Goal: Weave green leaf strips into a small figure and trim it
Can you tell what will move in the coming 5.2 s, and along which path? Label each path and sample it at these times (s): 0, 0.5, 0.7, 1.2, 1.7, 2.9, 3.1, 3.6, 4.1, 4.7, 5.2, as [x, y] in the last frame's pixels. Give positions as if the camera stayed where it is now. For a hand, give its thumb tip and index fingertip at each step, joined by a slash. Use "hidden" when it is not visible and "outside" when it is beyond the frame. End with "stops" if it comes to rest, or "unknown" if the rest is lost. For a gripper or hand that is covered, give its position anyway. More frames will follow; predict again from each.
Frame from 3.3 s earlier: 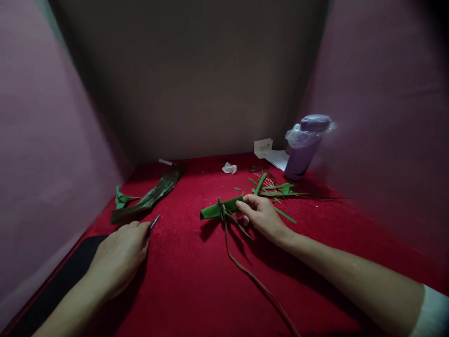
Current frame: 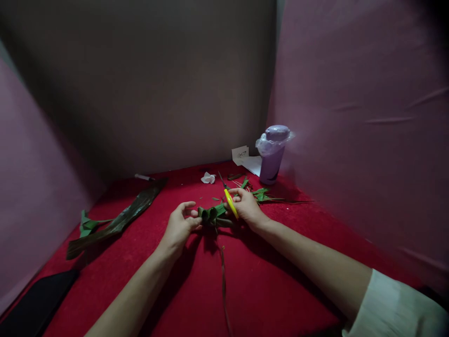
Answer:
scissors with yellow and red handles: [228, 196] [231, 188] [230, 188] [217, 208] [219, 222] [224, 235] [224, 236] [218, 233] stops
woven green leaf figure with long stem: [213, 214] [205, 211] [197, 210] [173, 216] [163, 214] [158, 211] [157, 212] [161, 216] [164, 220] stops
left hand: [204, 219]/[197, 205] [200, 206]/[200, 201] [194, 205]/[193, 198] [169, 207]/[171, 199] [160, 206]/[162, 196] [151, 203]/[155, 192] [153, 202]/[156, 192] [159, 205]/[162, 196] [163, 209]/[167, 199] stops
right hand: [224, 203]/[227, 193] [224, 197]/[232, 181] [222, 197]/[230, 182] [209, 219]/[211, 210] [222, 228]/[209, 224] [225, 250]/[212, 238] [224, 255]/[213, 239] [223, 237]/[210, 240] [226, 233]/[211, 244] [225, 236]/[211, 246] [222, 242]/[214, 245]

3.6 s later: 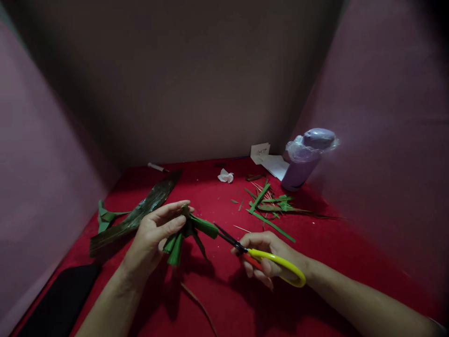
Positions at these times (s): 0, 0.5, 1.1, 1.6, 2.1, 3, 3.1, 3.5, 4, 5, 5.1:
woven green leaf figure with long stem: [188, 227] [191, 232] [192, 231] [191, 232] [191, 231] [195, 233] [195, 233] [194, 233] [195, 232] [198, 234] [198, 235]
left hand: [187, 216]/[187, 203] [191, 221]/[192, 206] [192, 222]/[194, 206] [191, 223]/[192, 207] [192, 224]/[193, 206] [197, 227]/[197, 209] [197, 226]/[196, 208] [197, 227]/[196, 209] [196, 229]/[195, 208] [200, 232]/[199, 209] [200, 232]/[198, 209]
right hand: [264, 267]/[237, 256] [267, 262]/[239, 261] [264, 264]/[239, 263] [261, 271]/[242, 262] [249, 281]/[242, 264] [258, 271]/[241, 267] [255, 274]/[242, 266] [247, 278]/[241, 266] [248, 286]/[241, 268] [245, 282]/[242, 266] [245, 284]/[243, 266]

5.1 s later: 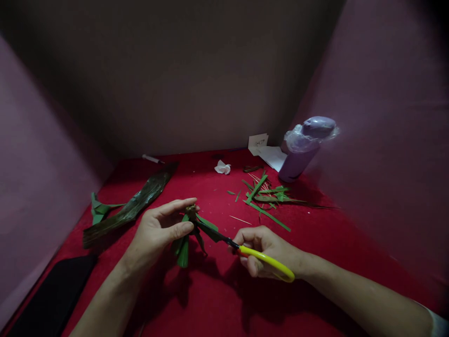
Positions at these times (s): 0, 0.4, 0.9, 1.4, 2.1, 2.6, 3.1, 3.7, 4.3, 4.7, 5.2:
scissors with yellow and red handles: [241, 249] [242, 250] [252, 252] [240, 220] [240, 224] [240, 228] stops
woven green leaf figure with long stem: [193, 226] [193, 225] [182, 219] [185, 219] [194, 223] [201, 225] [203, 227] [206, 229] [207, 239] [207, 244] [200, 236]
left hand: [195, 223]/[193, 200] [194, 222]/[193, 201] [177, 210]/[178, 193] [184, 208]/[183, 197] [193, 212]/[189, 205] [198, 218]/[195, 206] [201, 229]/[198, 205] [203, 230]/[201, 208] [208, 231]/[202, 215] [216, 239]/[206, 218] [205, 226]/[195, 215]
right hand: [240, 272]/[238, 255] [239, 270]/[238, 253] [258, 283]/[243, 256] [242, 229]/[234, 215] [217, 220]/[218, 212] [223, 215]/[224, 223] [233, 234]/[228, 236] [232, 233]/[229, 233] [229, 224]/[238, 238] [224, 223]/[233, 238] [220, 227]/[227, 236]

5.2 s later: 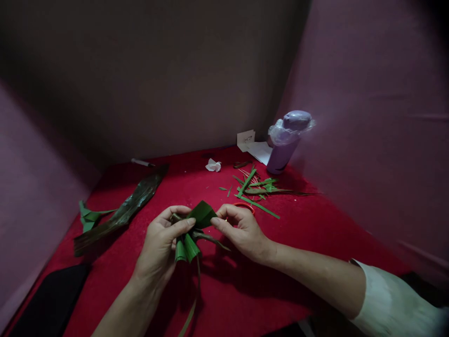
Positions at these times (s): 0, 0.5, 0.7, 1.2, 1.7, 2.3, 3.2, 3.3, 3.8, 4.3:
woven green leaf figure with long stem: [194, 230] [191, 228] [191, 228] [199, 235] [200, 235] [198, 232] [199, 229] [198, 228] [202, 232] [212, 246]
left hand: [198, 220]/[188, 211] [195, 218]/[185, 214] [195, 219]/[186, 214] [203, 226]/[198, 220] [200, 233]/[193, 230] [202, 233]/[194, 202] [203, 232]/[198, 204] [202, 230]/[198, 204] [207, 241]/[206, 212] [216, 260]/[218, 230]
right hand: [213, 219]/[220, 228] [211, 227]/[219, 232] [212, 223]/[216, 221] [219, 220]/[227, 228] [230, 230]/[225, 233] [239, 267]/[228, 246] [229, 235]/[214, 234] [227, 236]/[212, 230] [226, 217]/[221, 219] [215, 218]/[215, 221]

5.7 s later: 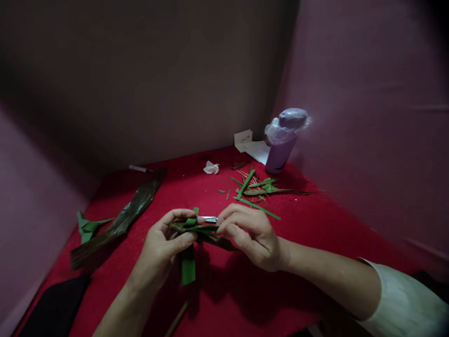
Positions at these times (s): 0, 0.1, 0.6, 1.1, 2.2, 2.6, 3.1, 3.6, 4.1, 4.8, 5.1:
scissors with yellow and red handles: [222, 221] [222, 221] [222, 221] [222, 221] [222, 221] [222, 221] [222, 221] [220, 226] [222, 230] [230, 286] [195, 321]
woven green leaf figure with long stem: [196, 232] [196, 233] [197, 238] [197, 238] [197, 234] [195, 239] [190, 234] [191, 234] [181, 224] [177, 216] [178, 217]
left hand: [199, 232]/[193, 216] [199, 234]/[193, 218] [200, 244]/[197, 223] [200, 242]/[194, 222] [203, 240]/[197, 221] [200, 242]/[194, 222] [194, 238]/[190, 215] [193, 242]/[188, 216] [178, 225]/[178, 202] [168, 225]/[164, 213] [168, 223]/[169, 214]
right hand: [229, 229]/[220, 240] [224, 235]/[225, 240] [220, 235]/[217, 241] [220, 234]/[220, 236] [223, 228]/[224, 232] [226, 214]/[222, 225] [236, 227]/[234, 227] [232, 231]/[231, 224] [240, 229]/[231, 224] [258, 307]/[238, 258] [237, 336]/[222, 272]

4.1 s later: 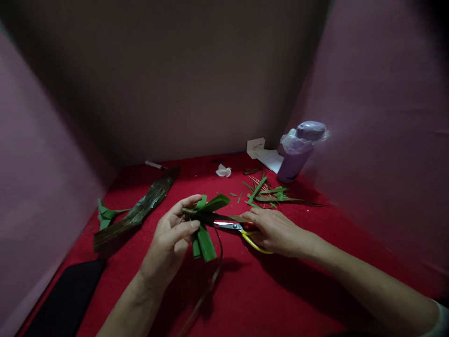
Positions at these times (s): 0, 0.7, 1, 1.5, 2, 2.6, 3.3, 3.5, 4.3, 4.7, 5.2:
scissors with yellow and red handles: [243, 227] [265, 272] [251, 285] [243, 275] [243, 269] [245, 264] [244, 261] [245, 260] [244, 257] stops
woven green leaf figure with long stem: [202, 218] [198, 211] [197, 211] [194, 210] [192, 207] [194, 206] [193, 206] [196, 207] [198, 207] [199, 208] [201, 210]
left hand: [201, 218]/[200, 197] [188, 218]/[186, 206] [187, 217]/[189, 208] [186, 214]/[183, 206] [189, 210]/[181, 193] [190, 211]/[180, 190] [190, 213]/[180, 190] [193, 213]/[183, 191] [195, 214]/[185, 191] [198, 215]/[188, 192] [199, 216]/[191, 192]
right hand: [252, 231]/[243, 226] [273, 308]/[253, 259] [255, 330]/[241, 267] [240, 319]/[233, 258] [239, 306]/[233, 252] [235, 302]/[235, 256] [238, 305]/[235, 252] [237, 298]/[237, 256] [241, 304]/[238, 251] [240, 298]/[241, 250] [242, 282]/[243, 259]

